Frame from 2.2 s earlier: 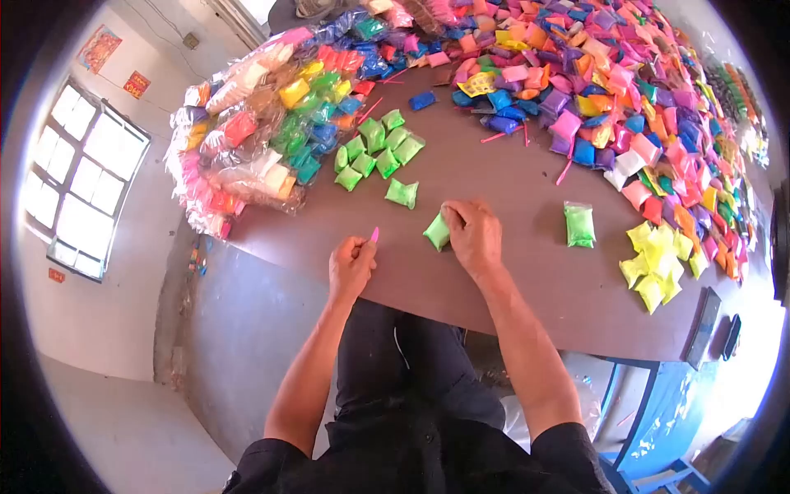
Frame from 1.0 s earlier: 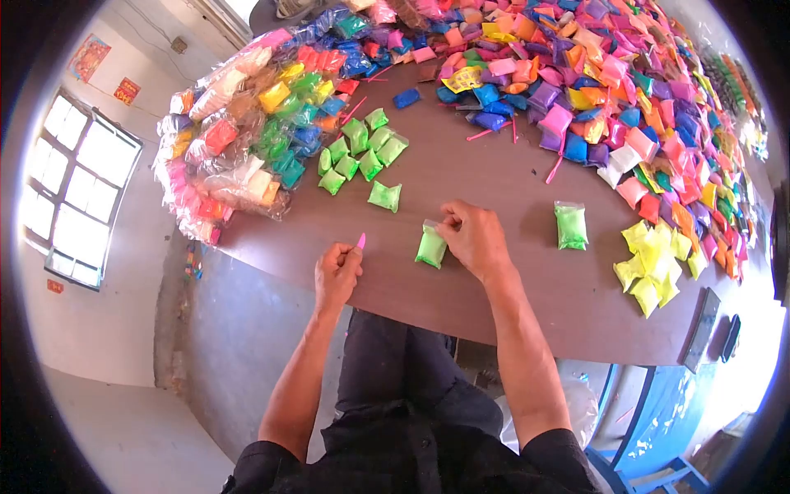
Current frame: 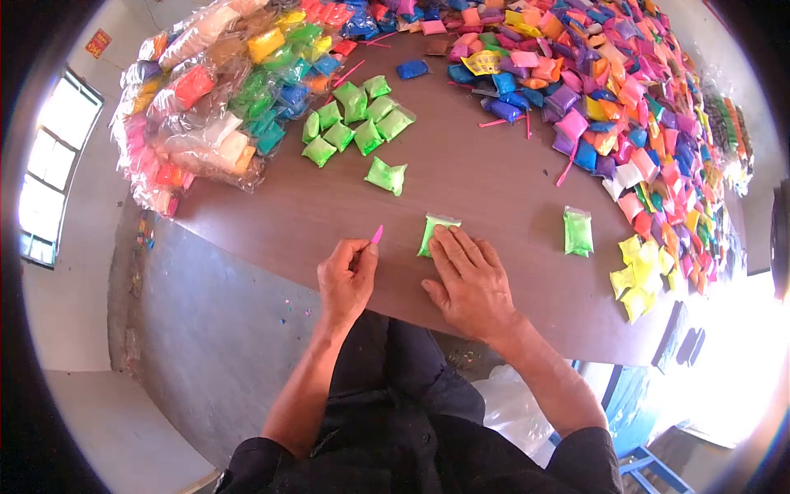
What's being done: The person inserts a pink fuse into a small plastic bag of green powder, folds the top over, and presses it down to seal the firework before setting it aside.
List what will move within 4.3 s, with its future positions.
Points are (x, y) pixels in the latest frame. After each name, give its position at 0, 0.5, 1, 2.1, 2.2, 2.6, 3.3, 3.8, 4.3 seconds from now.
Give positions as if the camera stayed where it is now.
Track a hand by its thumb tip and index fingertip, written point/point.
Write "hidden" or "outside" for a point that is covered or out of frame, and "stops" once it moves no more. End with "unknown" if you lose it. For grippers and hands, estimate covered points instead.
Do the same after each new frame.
pink plastic stick: (377, 236) (376, 235) (374, 241) (409, 269) (413, 260) (392, 248) (408, 249) (417, 249) (398, 256)
small green packet: (437, 236) (434, 236) (429, 236) (419, 257) stops
left hand: (370, 244)/(368, 247) (370, 245)/(366, 247) (368, 250)/(364, 252) (406, 280)/(403, 281) (408, 275)/(405, 279) (389, 257)/(382, 262) (400, 261)/(399, 268) (407, 261)/(405, 266) (393, 267)/(387, 268)
right hand: (429, 284)/(434, 240) (431, 277)/(432, 241) (436, 255)/(431, 234) (424, 265)/(421, 250) (423, 264)/(422, 249) (428, 262)/(428, 248) (432, 263)/(428, 246) stops

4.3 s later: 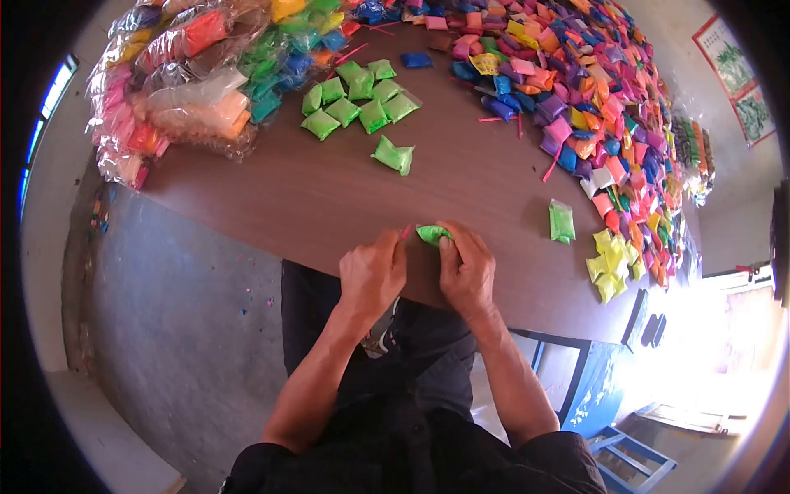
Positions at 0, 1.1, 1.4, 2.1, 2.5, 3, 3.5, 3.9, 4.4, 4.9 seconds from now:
pink plastic stick: (405, 233) (348, 238) (379, 232) (271, 244) (334, 246) (390, 238) (385, 217) (446, 210) (467, 224) (478, 219)
small green packet: (433, 235) (473, 235) (474, 236) (473, 236) (478, 231) (482, 226) (488, 221) (487, 226) (484, 229) (482, 230)
left hand: (399, 244)/(394, 245) (346, 244)/(335, 246) (371, 239)/(367, 238) (265, 254)/(262, 254) (328, 256)/(324, 253) (380, 249)/(383, 234) (376, 221)/(374, 216) (437, 212)/(432, 209) (455, 226)/(455, 222) (469, 217)/(463, 217)
right hand: (445, 240)/(442, 224) (473, 265)/(476, 239) (474, 261)/(478, 239) (460, 266)/(472, 238) (458, 261)/(477, 228) (456, 262)/(472, 234) (465, 256)/(477, 232) (477, 261)/(480, 240) (473, 261)/(475, 241) (470, 266)/(472, 245)

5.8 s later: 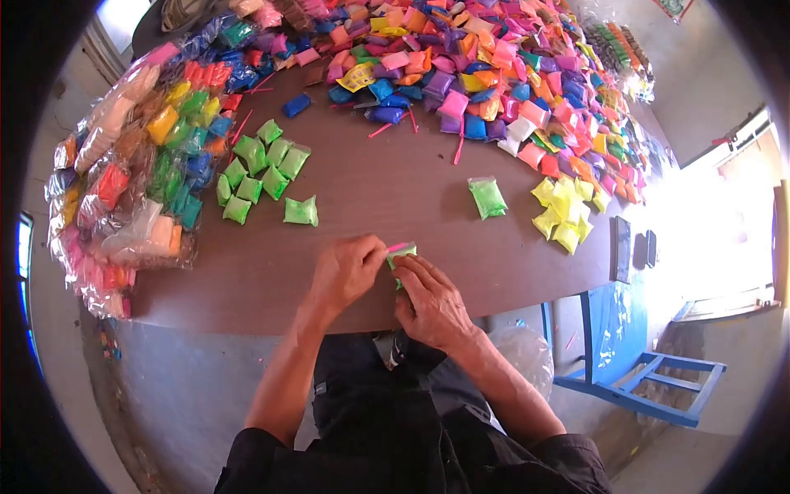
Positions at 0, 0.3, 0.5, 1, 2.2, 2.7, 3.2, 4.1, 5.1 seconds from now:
pink plastic stick: (395, 248) (377, 245) (391, 258) (393, 262) (381, 262) (380, 257) (384, 262) (392, 271) (385, 270)
left hand: (384, 249)/(378, 250) (367, 250)/(363, 249) (378, 263)/(375, 264) (384, 268)/(378, 271) (376, 275)/(371, 280) (372, 274)/(367, 280) (383, 291)/(383, 288) (380, 292)/(378, 292) (376, 289)/(373, 292)
right hand: (404, 295)/(399, 271) (407, 293)/(397, 273) (411, 289)/(399, 273) (407, 285)/(402, 274) (403, 276)/(406, 269) stops

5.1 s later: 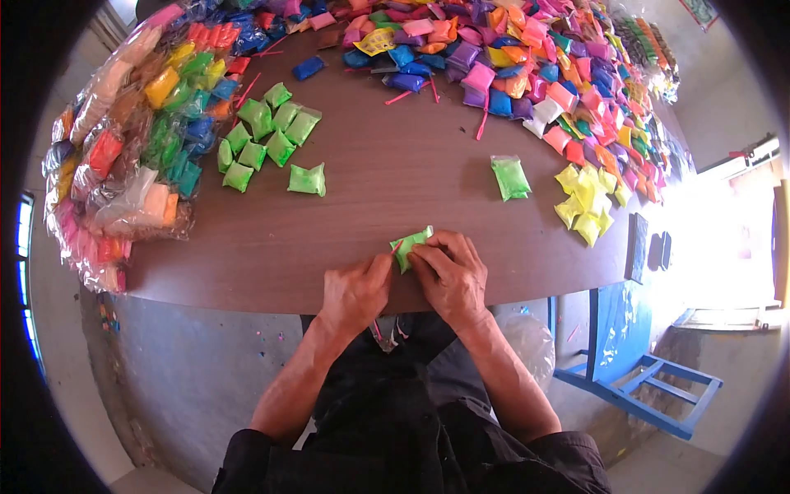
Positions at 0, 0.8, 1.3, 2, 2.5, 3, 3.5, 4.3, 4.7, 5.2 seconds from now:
pink plastic stick: (396, 248) (395, 244) (394, 243) (402, 248) (377, 241) (362, 257) (291, 237) (305, 235) stops
small green packet: (411, 248) (413, 252) (414, 264) (409, 263) (412, 263) (431, 261) (426, 249) (420, 253) (429, 260) (436, 229)
left hand: (385, 269)/(382, 272) (384, 259)/(378, 262) (386, 259)/(378, 264) (384, 270)/(387, 266) (366, 261)/(365, 262) (351, 267)/(348, 268) (289, 246)/(288, 248) (305, 246)/(300, 244) stops
right hand: (414, 258)/(418, 248) (414, 262)/(420, 251) (410, 269)/(423, 255) (408, 276)/(415, 266) (409, 274)/(417, 262) (453, 256)/(458, 235) (419, 295)/(425, 261) (391, 305)/(424, 241) (451, 276)/(434, 252) (439, 249)/(446, 231)

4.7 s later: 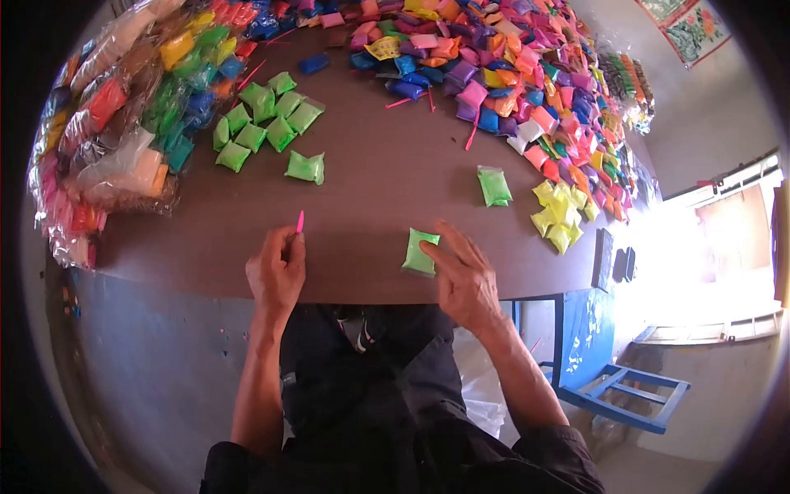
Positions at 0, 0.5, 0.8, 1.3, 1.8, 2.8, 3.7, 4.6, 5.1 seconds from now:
pink plastic stick: (300, 222) (300, 223) (300, 223) (300, 223) (299, 223) (297, 223) (299, 224) (381, 238) (393, 256)
small green packet: (421, 252) (428, 224) (458, 194) (469, 179) stops
small green packet: (306, 168) (306, 168) (306, 168) (306, 168) (306, 168) (391, 263) stops
left hand: (298, 236)/(292, 232) (297, 235)/(292, 232) (297, 236)/(293, 233) (297, 234)/(293, 232) (298, 237)/(292, 232) (294, 237)/(290, 231) (297, 236)/(294, 231) (361, 254)/(370, 249) (367, 262)/(378, 256)
right hand: (440, 269)/(426, 245) (429, 243)/(437, 227) (453, 205)/(469, 198) (459, 189)/(474, 192) (386, 193)/(391, 181) (391, 249)/(392, 238) (374, 309)/(382, 265) stops

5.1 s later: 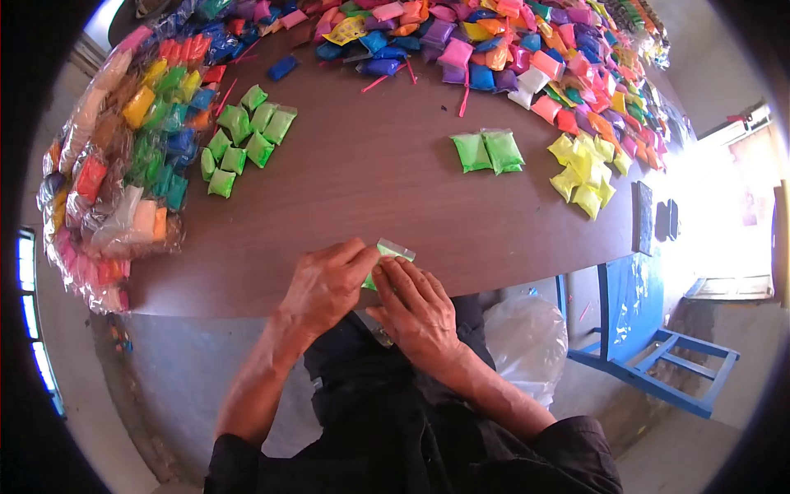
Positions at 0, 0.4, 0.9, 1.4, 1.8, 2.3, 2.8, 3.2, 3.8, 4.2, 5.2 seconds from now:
pink plastic stick: (385, 257) (385, 256) (381, 255) (379, 257) (384, 257) (390, 257) (395, 237) (385, 240) (360, 239) (394, 254) (365, 281)
small green packet: (389, 263) (389, 263) (387, 265) (386, 264) (387, 264) (385, 268) (387, 267) (384, 269) (382, 272) stops
left hand: (358, 267)/(367, 259) (363, 268)/(373, 257) (354, 265)/(364, 254) (358, 267)/(369, 255) (355, 258)/(366, 246) (366, 261)/(372, 257) (373, 247)/(378, 241) (364, 247)/(365, 245) (349, 252)/(347, 251) (374, 252)/(373, 250) (357, 289)/(351, 291)

